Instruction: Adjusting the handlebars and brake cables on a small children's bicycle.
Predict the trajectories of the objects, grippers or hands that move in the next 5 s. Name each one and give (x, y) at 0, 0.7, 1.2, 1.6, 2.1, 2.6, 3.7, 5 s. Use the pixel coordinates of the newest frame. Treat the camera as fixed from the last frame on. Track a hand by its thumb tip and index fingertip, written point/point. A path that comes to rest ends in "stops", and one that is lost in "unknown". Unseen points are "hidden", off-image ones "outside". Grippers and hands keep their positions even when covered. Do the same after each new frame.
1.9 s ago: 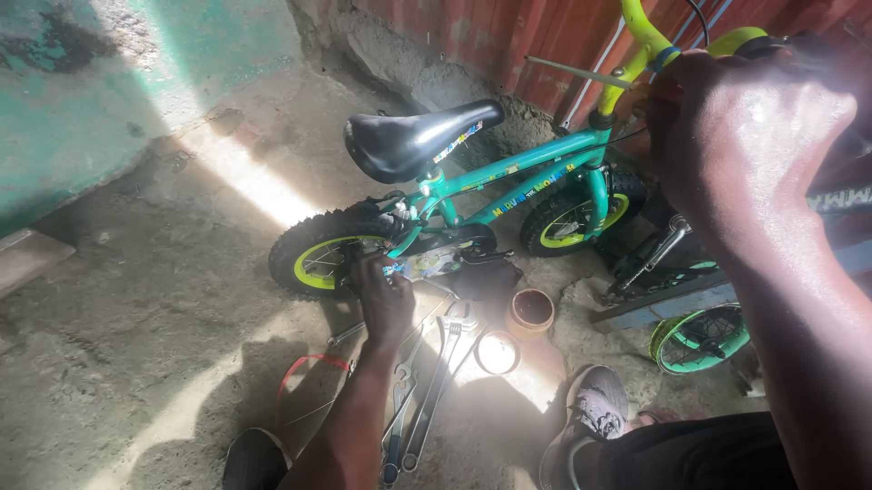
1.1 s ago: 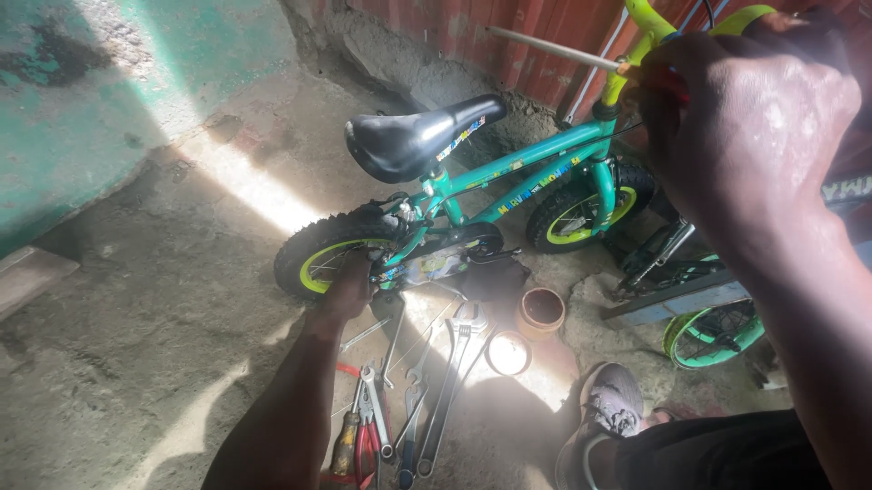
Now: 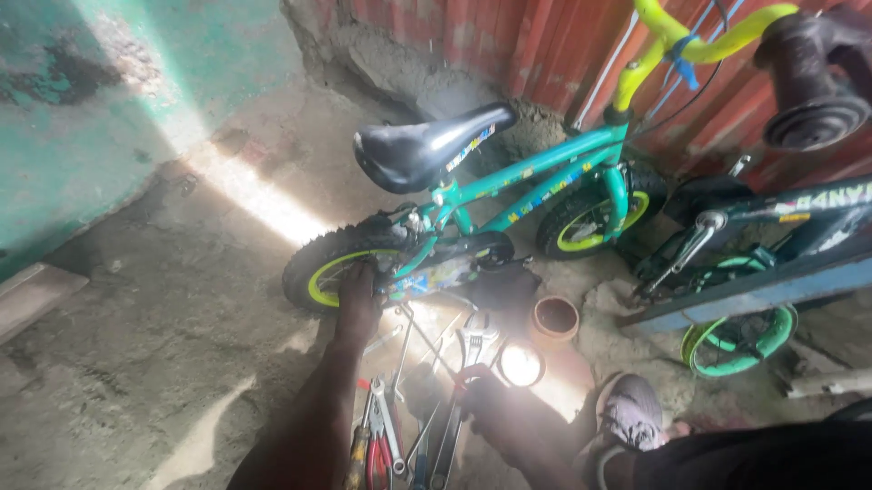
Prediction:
red-handled screwdriver: (450, 370) (424, 379) (417, 375) (417, 375) (420, 374) (409, 378) (415, 372) (413, 369)
right hand: (478, 393)/(464, 398) (436, 410)/(428, 385) (424, 398)/(416, 377) (424, 402)/(415, 379) (423, 405)/(429, 375) (410, 390)/(411, 396) (417, 392)/(422, 392) (421, 383)/(416, 391)

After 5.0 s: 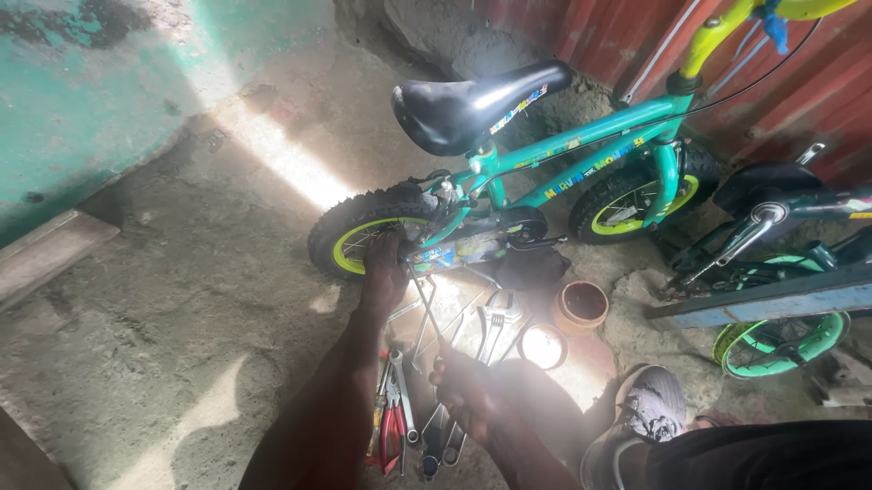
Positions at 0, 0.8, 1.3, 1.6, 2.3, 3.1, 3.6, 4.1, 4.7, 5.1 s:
red-handled screwdriver: (440, 340) (433, 341) (433, 340) (436, 342) (429, 344) (424, 337) (462, 356) (487, 323) (616, 409) (616, 409)
right hand: (448, 355)/(442, 362) (437, 362)/(432, 358) (451, 348)/(426, 345) (437, 361)/(435, 359) (426, 366)/(425, 361) (430, 351)/(419, 328) (465, 374)/(453, 375) (494, 320)/(498, 316) (623, 178)/(624, 180) (853, 13)/outside

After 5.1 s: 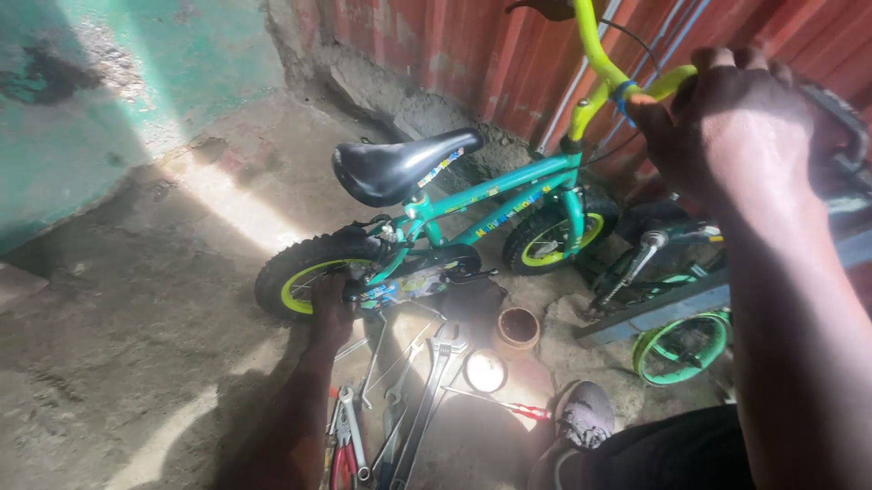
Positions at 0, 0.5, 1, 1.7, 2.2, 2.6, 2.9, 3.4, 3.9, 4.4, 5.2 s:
small teal children's bicycle: (470, 215) (473, 213) (482, 215) (472, 210) (438, 215) (414, 232) (401, 221) (372, 186) (297, 180) (360, 173) (403, 182)
left hand: (355, 303)/(352, 277) (348, 300)/(352, 278) (333, 288)/(330, 277) (322, 291)/(321, 283) (322, 282)/(303, 263) (320, 205)/(312, 212) (324, 201)/(309, 206) (320, 167)/(291, 145) (353, 92)/(350, 114) (456, 149)/(440, 97) (489, 150)/(470, 116)
right hand: (640, 101)/(699, 85) (655, 121)/(724, 92) (687, 100)/(713, 140) (611, 127)/(642, 158) (658, 127)/(692, 159) (653, 130)/(650, 157) (613, 97)/(618, 125) (568, 145)/(612, 203) (318, 171)/(332, 162) (335, 162)/(347, 113) (286, 256)/(260, 136)

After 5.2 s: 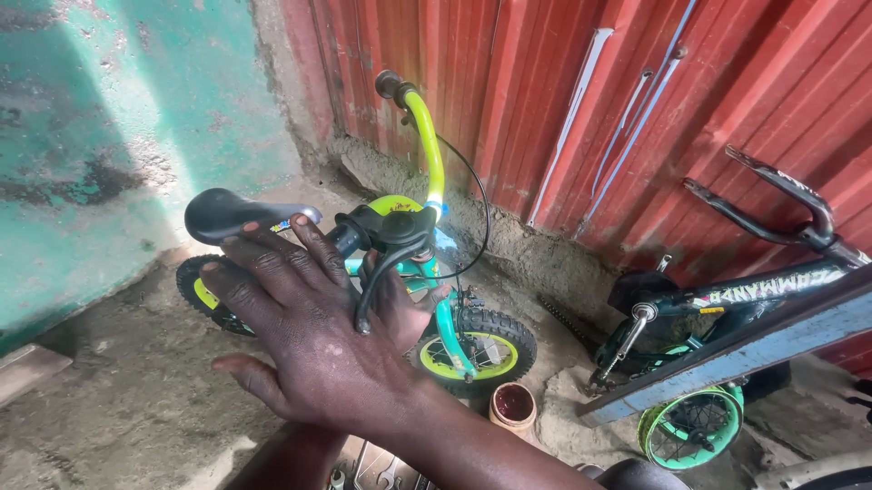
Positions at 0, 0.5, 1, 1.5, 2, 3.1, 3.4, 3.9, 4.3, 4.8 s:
small teal children's bicycle: (365, 279) (355, 285) (368, 299) (339, 333) (371, 350) (360, 319) (346, 335) (335, 345) (363, 323) (372, 312)
thin silver brake cable: hidden hidden hidden hidden hidden hidden (426, 475) (488, 265) (535, 211) (540, 180)
left hand: (443, 249)/(425, 221) (432, 241)/(420, 224) (420, 238)/(410, 215) (358, 208)/(335, 173) (383, 308)/(351, 230) (374, 285)/(340, 220) (370, 285)/(337, 215) (359, 289)/(346, 220) (335, 263)/(358, 207) (369, 278)/(358, 188)
right hand: (216, 368)/(208, 271) (169, 446)/(181, 291) (421, 218)/(432, 164) (430, 215)/(401, 170) (521, 278)/(492, 290) (391, 477)/(380, 468) (392, 453)/(391, 456) (498, 279)/(489, 277) (547, 210)/(539, 197) (503, 199)/(488, 183)

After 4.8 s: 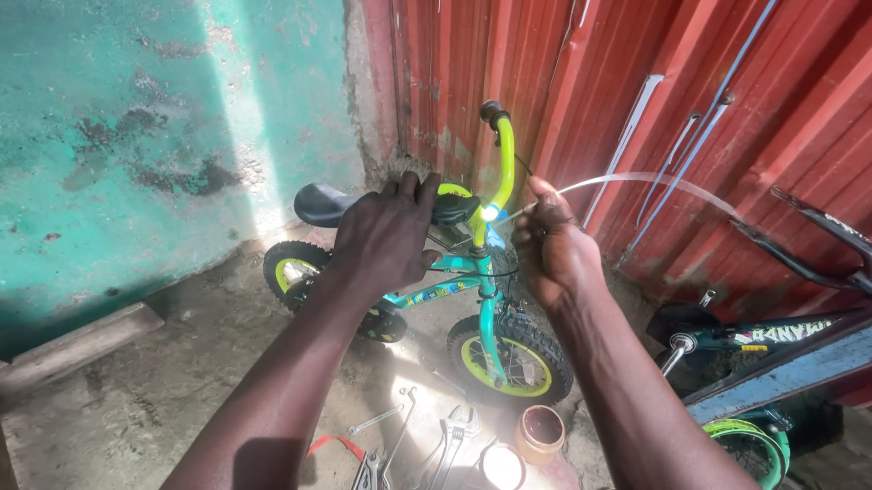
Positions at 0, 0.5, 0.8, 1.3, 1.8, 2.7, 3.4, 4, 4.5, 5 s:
thin silver brake cable: (579, 185) (543, 225) (557, 228) (478, 240) (481, 246) (556, 280) (504, 206) (550, 214) (530, 228) (539, 223)
left hand: (433, 251)/(432, 179) (456, 225)/(463, 171) (448, 219)/(460, 210) (458, 231)/(462, 191) (448, 224)/(442, 191) (448, 218)/(439, 194) (453, 247)/(439, 204) (426, 252)/(434, 202) (399, 256)/(402, 197) (305, 273)/(322, 282)
right hand: (546, 198)/(535, 185) (552, 219)/(544, 216) (547, 231)/(536, 231) (483, 230)/(477, 239) (480, 232)/(477, 256) (469, 233)/(469, 240) (494, 214)/(491, 217) (534, 218)/(532, 217) (509, 243)/(538, 201) (456, 242)/(455, 225)

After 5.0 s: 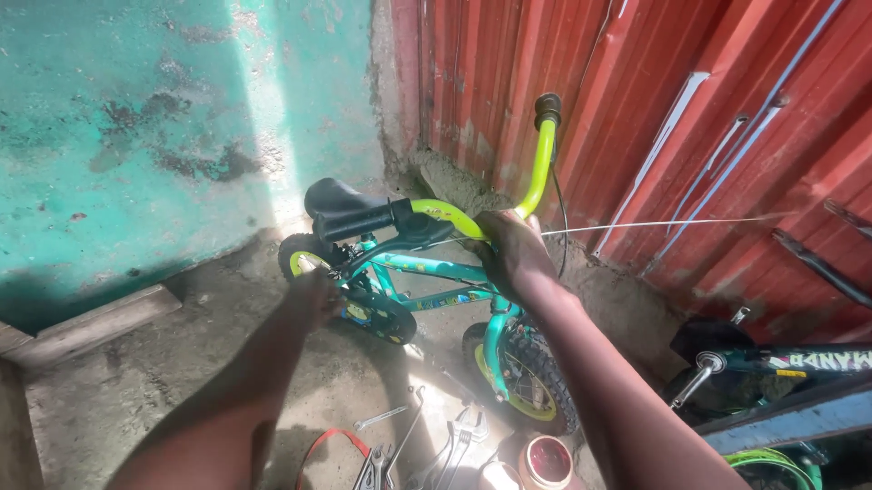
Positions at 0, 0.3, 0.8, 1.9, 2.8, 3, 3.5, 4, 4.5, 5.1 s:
small teal children's bicycle: (436, 283) (431, 289) (425, 245) (479, 235) (508, 325) (521, 325) (502, 304) (503, 323) (504, 309) (499, 328)
thin silver brake cable: (565, 230) (556, 241) (524, 214) (548, 232) (593, 240) (603, 254) (532, 238) (543, 257) (573, 266) (675, 284)
left hand: (316, 265)/(333, 275) (389, 237)/(390, 260) (395, 213)/(418, 215) (466, 243)/(465, 245) (326, 152)/(307, 125) (416, 228)/(411, 165) (413, 217)/(413, 167) (419, 231)/(419, 173) (416, 220)/(416, 165) (397, 249)/(364, 178)
right hand: (473, 246)/(473, 226) (465, 258)/(458, 229) (405, 271)/(410, 256) (449, 244)/(460, 229) (489, 265)/(499, 230) (519, 252)/(520, 235) (494, 258)/(507, 239) (518, 265)/(520, 253) (549, 262)/(564, 264) (556, 256)/(588, 271)

